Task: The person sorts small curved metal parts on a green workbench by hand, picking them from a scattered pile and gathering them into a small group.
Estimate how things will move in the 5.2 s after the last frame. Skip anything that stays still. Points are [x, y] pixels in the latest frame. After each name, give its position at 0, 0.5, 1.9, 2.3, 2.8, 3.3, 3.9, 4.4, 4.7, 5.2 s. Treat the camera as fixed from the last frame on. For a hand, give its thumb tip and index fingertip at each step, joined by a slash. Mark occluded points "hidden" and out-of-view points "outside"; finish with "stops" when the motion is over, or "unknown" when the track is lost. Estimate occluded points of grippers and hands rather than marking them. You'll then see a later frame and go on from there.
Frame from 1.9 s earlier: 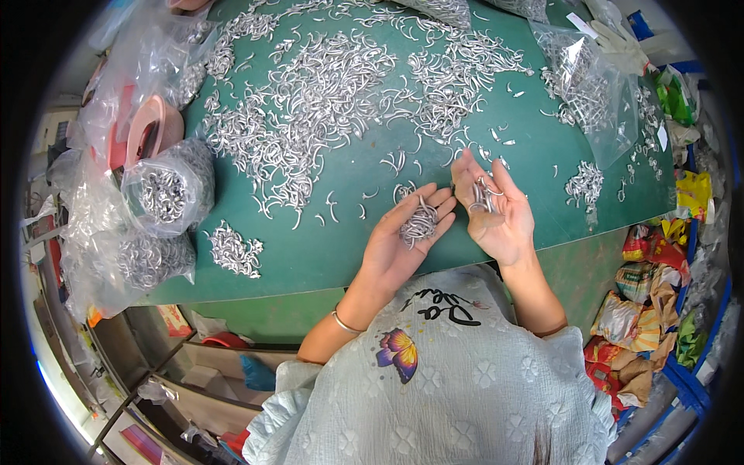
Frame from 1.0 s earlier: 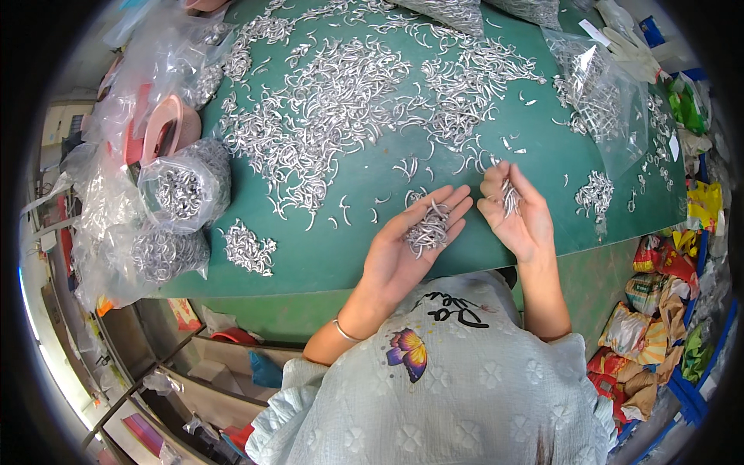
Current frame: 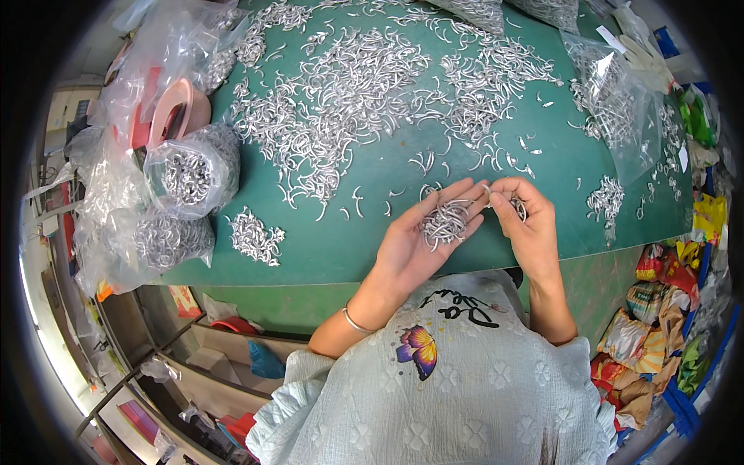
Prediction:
handful of curved silver metal parts: [445, 223] [447, 221] [444, 233] [442, 232] [440, 232] [439, 231] [433, 215] [427, 214] stops
small bunch of curved silver metal parts: [517, 208] [506, 228] [481, 202] [500, 200] [507, 210] [490, 221] [504, 214] [503, 222] [478, 225] [495, 208]
left hand: [435, 191]/[471, 182] [435, 190]/[473, 179] [427, 190]/[472, 203] [433, 191]/[473, 200] [435, 216]/[467, 190] [435, 208]/[466, 194] [413, 183]/[449, 166] [405, 183]/[445, 161] [404, 184]/[443, 160] [403, 184]/[439, 162]
right hand: [490, 199]/[487, 195] [478, 220]/[481, 209] [462, 208]/[454, 194] [482, 194]/[483, 202] [478, 198]/[468, 202] [468, 206]/[463, 197] [513, 184]/[508, 199] [491, 183]/[496, 200] [443, 224]/[443, 207] [475, 185]/[474, 190]

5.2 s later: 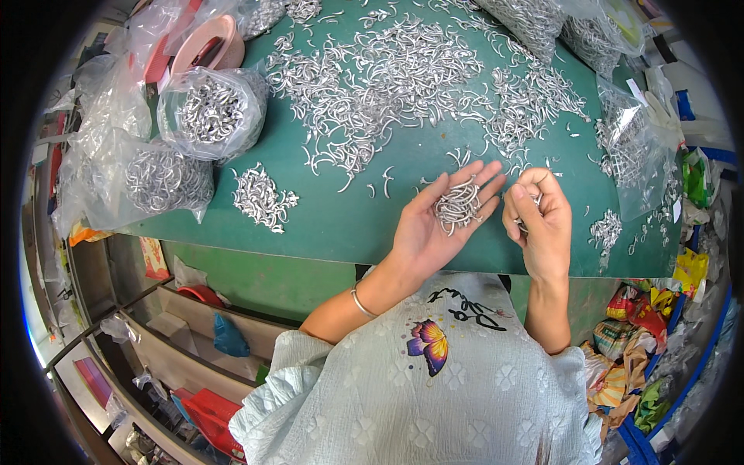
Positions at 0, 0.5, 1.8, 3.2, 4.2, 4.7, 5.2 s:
handful of curved silver metal parts: [458, 205] [459, 209] [455, 202] [451, 203] [450, 206] [453, 206] [451, 223]
small bunch of curved silver metal parts: [529, 213] [510, 210] [536, 216] [520, 226] [518, 207] [520, 213] [480, 212]
left hand: [444, 173]/[480, 161] [447, 179]/[482, 163] [438, 174]/[469, 152] stops
right hand: [516, 189]/[513, 193] [478, 196]/[485, 195] [545, 183]/[530, 192] [504, 200]/[496, 189] [532, 171]/[522, 192] [489, 211]/[483, 205] [451, 208]/[454, 197]

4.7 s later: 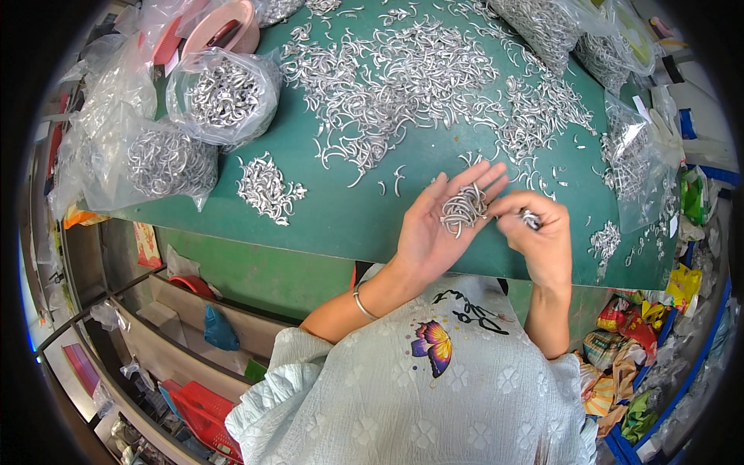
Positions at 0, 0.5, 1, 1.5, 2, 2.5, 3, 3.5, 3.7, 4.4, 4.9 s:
handful of curved silver metal parts: [464, 208] [461, 225] [465, 214] [466, 216] [461, 211] [458, 217] [462, 212] [456, 212] [453, 208] [444, 193] [447, 232]
small bunch of curved silver metal parts: [530, 219] [492, 215] [535, 227] [514, 209] [538, 208] [502, 209] [537, 192] [551, 190] [569, 196] hidden hidden
loose cluster of curved silver metal parts: [524, 134] [524, 134] [524, 134] [524, 134] [524, 134] [524, 134] [524, 134] [524, 134] [524, 134] [524, 134] [489, 151]
left hand: [443, 172]/[486, 162] [447, 176]/[493, 172] [459, 180]/[486, 163] [462, 181]/[491, 168] [443, 170]/[486, 162] [449, 175]/[487, 169] [452, 175]/[485, 166] [452, 181]/[476, 170] [450, 177]/[473, 169] [437, 163]/[458, 152] [446, 198]/[455, 224]
right hand: [501, 215]/[495, 209] [464, 210]/[467, 199] [534, 190]/[526, 195] [486, 192]/[491, 184] [549, 180]/[545, 198] [473, 198]/[474, 189] [562, 164]/[550, 167] [568, 163]/[558, 167] [583, 167]/[571, 167] [641, 51]/[639, 47] [492, 183]/[499, 159]

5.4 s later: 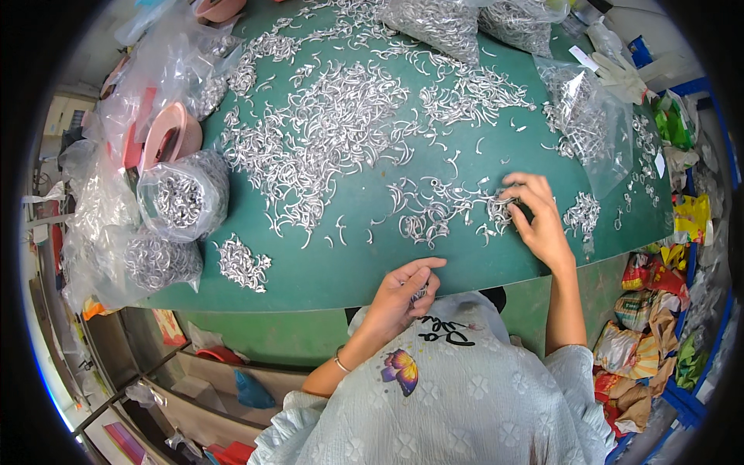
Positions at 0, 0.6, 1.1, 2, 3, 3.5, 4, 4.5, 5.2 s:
handful of curved silver metal parts: [418, 291] [420, 277] [417, 269] [407, 266] [400, 273] [402, 262] [400, 264] [395, 273] [401, 272]
loose cluster of curved silver metal parts: [453, 205] [432, 209] stops
few curved silver metal parts: hidden hidden hidden hidden [448, 176] [435, 205] [437, 209] [433, 188] [435, 202]
left hand: [427, 265]/[443, 264] [414, 243]/[441, 255] [406, 238]/[432, 247] [395, 235]/[426, 230] [394, 239]/[409, 262] [387, 229]/[411, 235] [387, 230]/[410, 236] [386, 238]/[407, 249] [387, 242]/[413, 242]
right hand: [512, 204]/[509, 195] [483, 185]/[477, 176] [449, 169]/[456, 163] [446, 171]/[452, 163] [433, 181]/[439, 173] [422, 208]/[427, 202] [417, 214]/[424, 212] [418, 195]/[425, 193] [419, 211]/[422, 212]

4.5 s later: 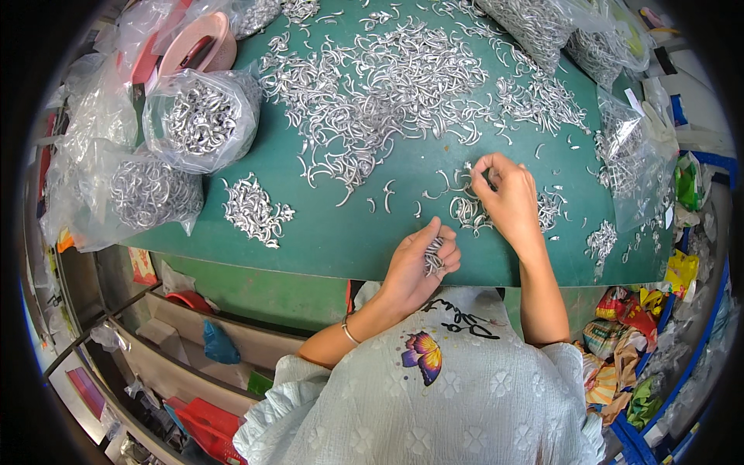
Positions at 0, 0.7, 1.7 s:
few curved silver metal parts: [489, 178] [491, 192] [522, 218]
left hand: [432, 216]/[452, 233] [431, 220]/[455, 226] [431, 217]/[437, 246]
right hand: [473, 181]/[479, 180] [473, 197]/[475, 199] [545, 208]/[533, 221]

